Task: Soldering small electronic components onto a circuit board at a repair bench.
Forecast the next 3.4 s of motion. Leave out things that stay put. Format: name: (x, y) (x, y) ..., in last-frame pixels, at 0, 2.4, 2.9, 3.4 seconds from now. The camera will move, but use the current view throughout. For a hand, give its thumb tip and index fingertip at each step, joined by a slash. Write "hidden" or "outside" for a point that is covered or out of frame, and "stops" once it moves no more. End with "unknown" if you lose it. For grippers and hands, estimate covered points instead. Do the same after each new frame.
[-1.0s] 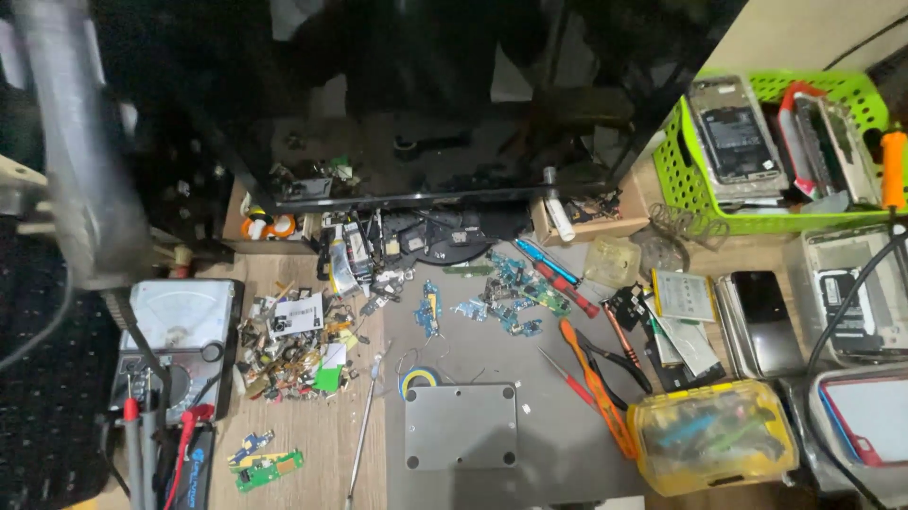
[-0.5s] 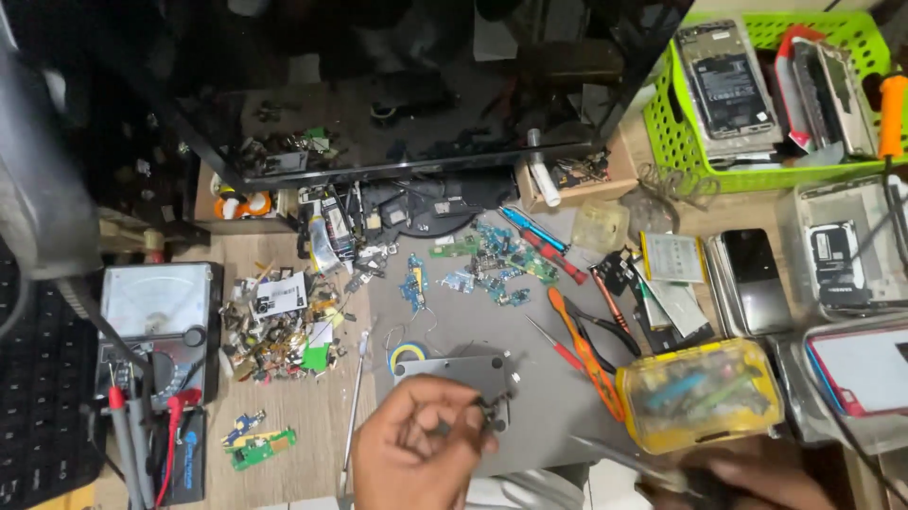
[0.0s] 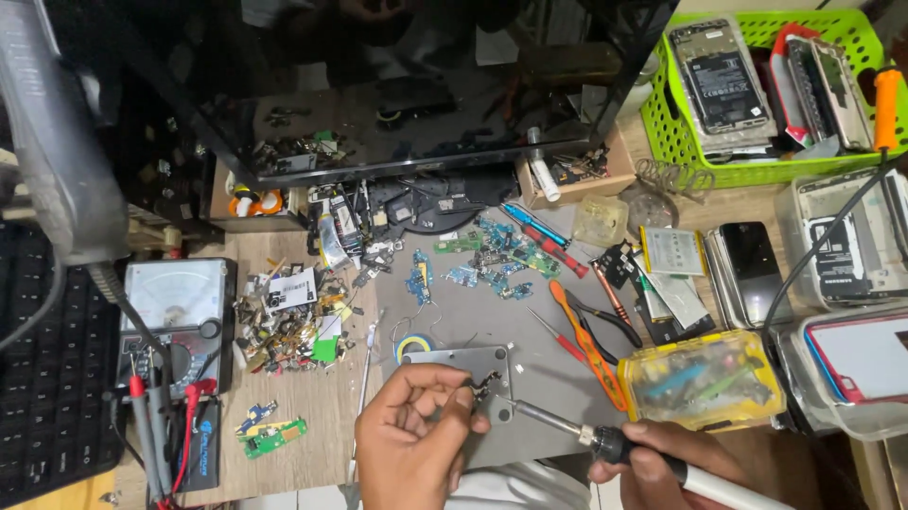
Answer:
small dark circuit board: (484, 387) (517, 438) (494, 401) (479, 376)
left hand: (468, 390)/(468, 384) (500, 453)/(506, 439) (457, 471)/(485, 450) (463, 380)/(461, 373)

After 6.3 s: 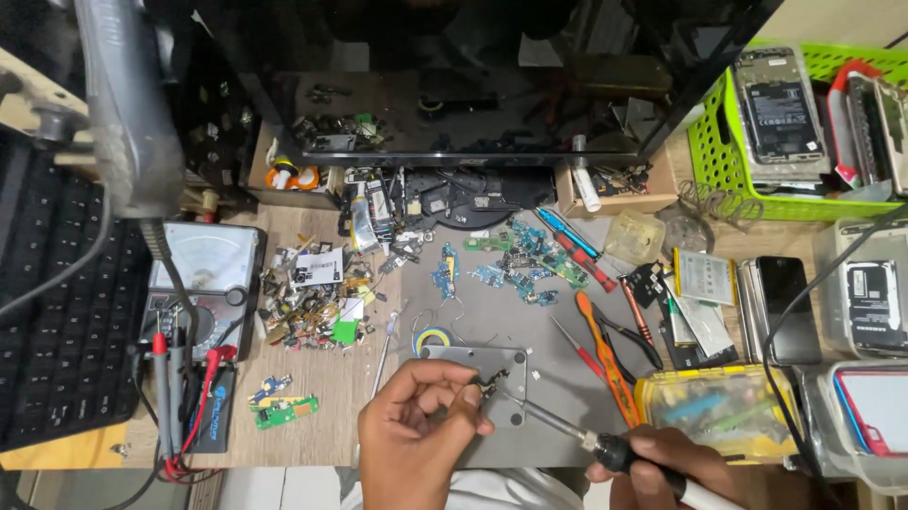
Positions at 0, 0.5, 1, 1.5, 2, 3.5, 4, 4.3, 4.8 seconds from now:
white and black soldering iron: (641, 468) (639, 471) (639, 465) (643, 464) (643, 462) (696, 259) (696, 259) (761, 283) (815, 257)
small dark circuit board: (491, 384) (498, 389) (501, 387) (500, 386) (503, 389) (451, 378) stops
left hand: (476, 389)/(473, 380) (485, 394)/(481, 384) (485, 394)/(481, 383) (483, 390)/(481, 383) (487, 392)/(485, 385) (434, 384)/(433, 373) stops
right hand: (640, 458)/(613, 453) (644, 469)/(627, 453) (644, 465)/(632, 443) (643, 463)/(633, 440) (642, 462)/(637, 436) (676, 256)/(692, 241) (677, 254)/(692, 239) (743, 272)/(761, 262) (801, 238)/(808, 235)

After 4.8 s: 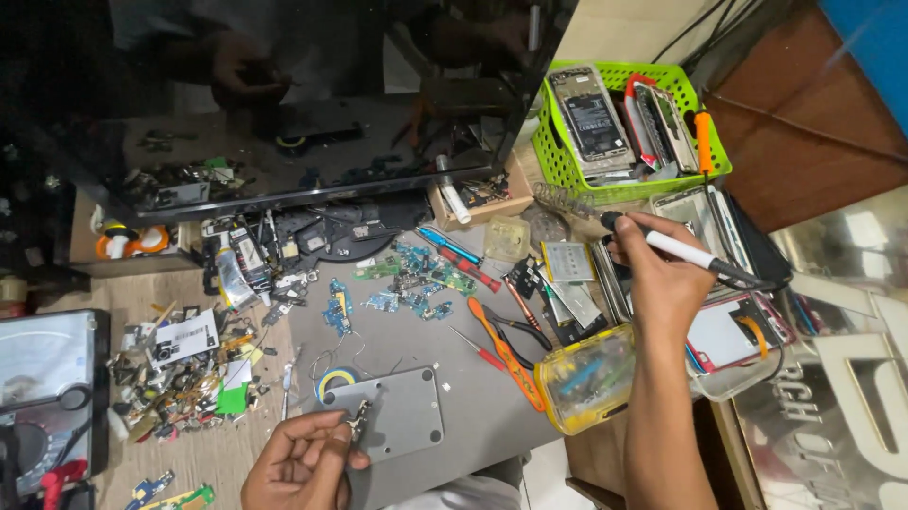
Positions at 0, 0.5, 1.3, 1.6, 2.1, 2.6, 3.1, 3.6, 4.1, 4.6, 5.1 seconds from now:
white and black soldering iron: (637, 232) (631, 232) (680, 259) (594, 380) (542, 414) stops
small dark circuit board: (359, 418) (360, 416) (387, 405) (396, 420) (404, 436) (404, 434) (406, 436) stops
left hand: (345, 424)/(343, 415) (345, 423)/(344, 414) (373, 417)/(372, 408) (381, 424)/(382, 414) (387, 451)/(390, 424) (386, 435)/(390, 426) (388, 436)/(392, 428) stops
right hand: (624, 219)/(629, 216) (613, 225)/(622, 214) (665, 247)/(673, 240) (584, 391)/(583, 360) (526, 436)/(523, 408) (525, 441)/(520, 410) (526, 441)/(523, 410) stops

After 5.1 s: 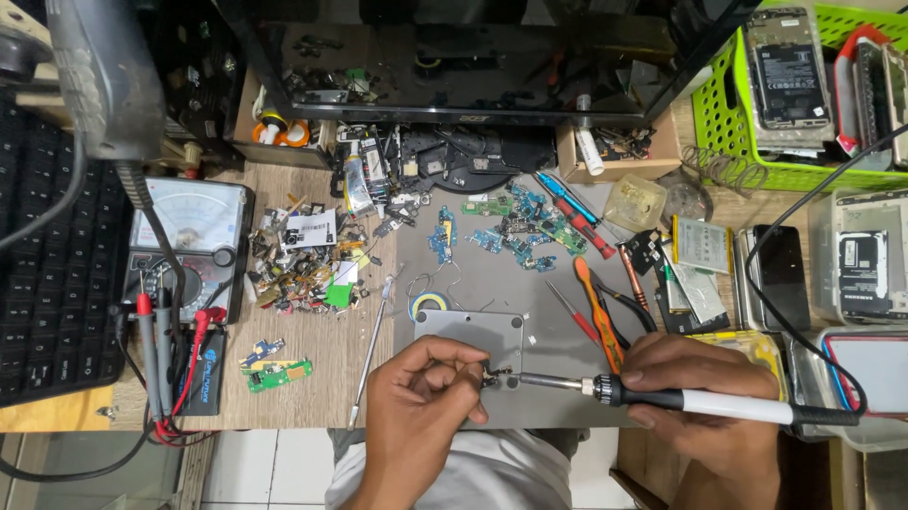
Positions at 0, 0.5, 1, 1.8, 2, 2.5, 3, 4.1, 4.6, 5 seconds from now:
white and black soldering iron: (651, 395) (653, 399) (652, 397) (653, 398) (653, 398) (656, 401) (654, 400) (657, 400) (662, 400) (700, 404)
right hand: (628, 417)/(631, 384) (632, 419)/(633, 384) (629, 418)/(631, 384) (630, 422)/(633, 384) (632, 421)/(634, 384) (636, 423)/(635, 386) (633, 421)/(634, 384) (636, 421)/(636, 382) (642, 422)/(641, 382) (683, 421)/(687, 380)

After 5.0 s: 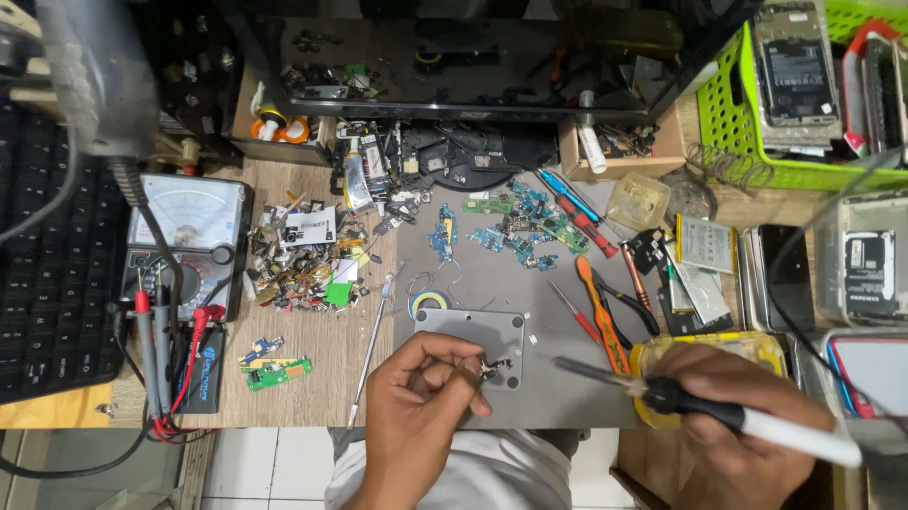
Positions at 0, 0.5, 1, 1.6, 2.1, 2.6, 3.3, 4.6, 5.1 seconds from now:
white and black soldering iron: (702, 407) (642, 440) (627, 438) (627, 437) (635, 438) (632, 438) (640, 440) (653, 430) (654, 431)
right hand: (685, 423)/(690, 383) (616, 438)/(629, 413) (610, 439)/(617, 408) (607, 437)/(617, 407) (613, 437)/(624, 410) (611, 437)/(622, 407) (613, 435)/(626, 408) (624, 444)/(634, 411) (625, 446)/(635, 410)

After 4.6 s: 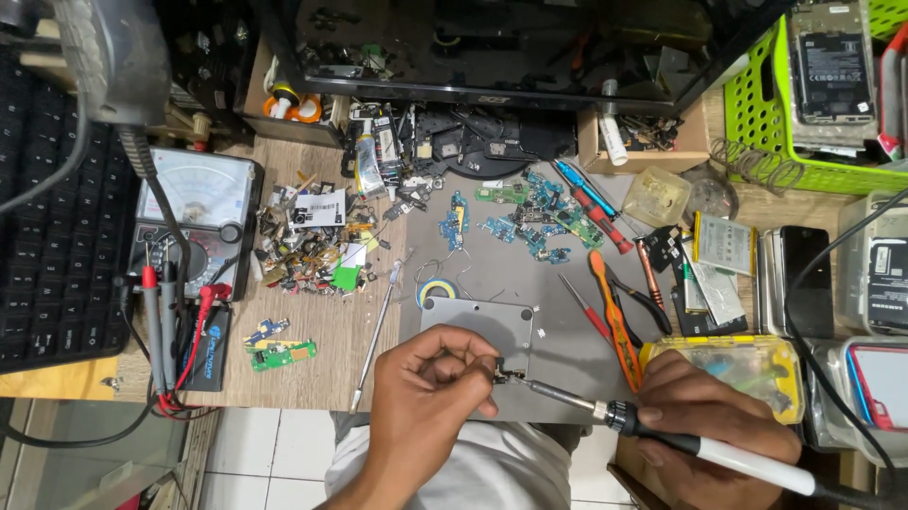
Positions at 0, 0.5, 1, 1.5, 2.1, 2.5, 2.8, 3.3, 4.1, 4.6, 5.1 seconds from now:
white and black soldering iron: (663, 432) (663, 432) (668, 436) (856, 311) (744, 218) (734, 216) (752, 336) (607, 399) (607, 412) (588, 406) (590, 405)
small dark circuit board: (506, 374) (509, 374) (509, 376) (464, 352) (464, 345) (471, 341) (483, 333) (492, 334) (492, 345) (485, 342) (480, 342)
left hand: (486, 367)/(496, 360) (486, 369)/(497, 364) (487, 368)/(497, 365) (448, 343)/(451, 340) (448, 344)/(450, 330) (457, 345)/(454, 337) (469, 340)/(468, 324) (490, 346)/(483, 339) (505, 359)/(490, 330) (504, 355)/(478, 328) (497, 354)/(475, 326)
right hand: (632, 445)/(644, 411) (632, 446)/(645, 410) (638, 450)/(648, 413) (855, 293)/(863, 291) (727, 211)/(740, 201) (717, 206)/(728, 197) (740, 330)/(744, 305) (605, 395)/(602, 378) (602, 412)/(606, 389) (579, 405)/(585, 388) (580, 401)/(589, 387)

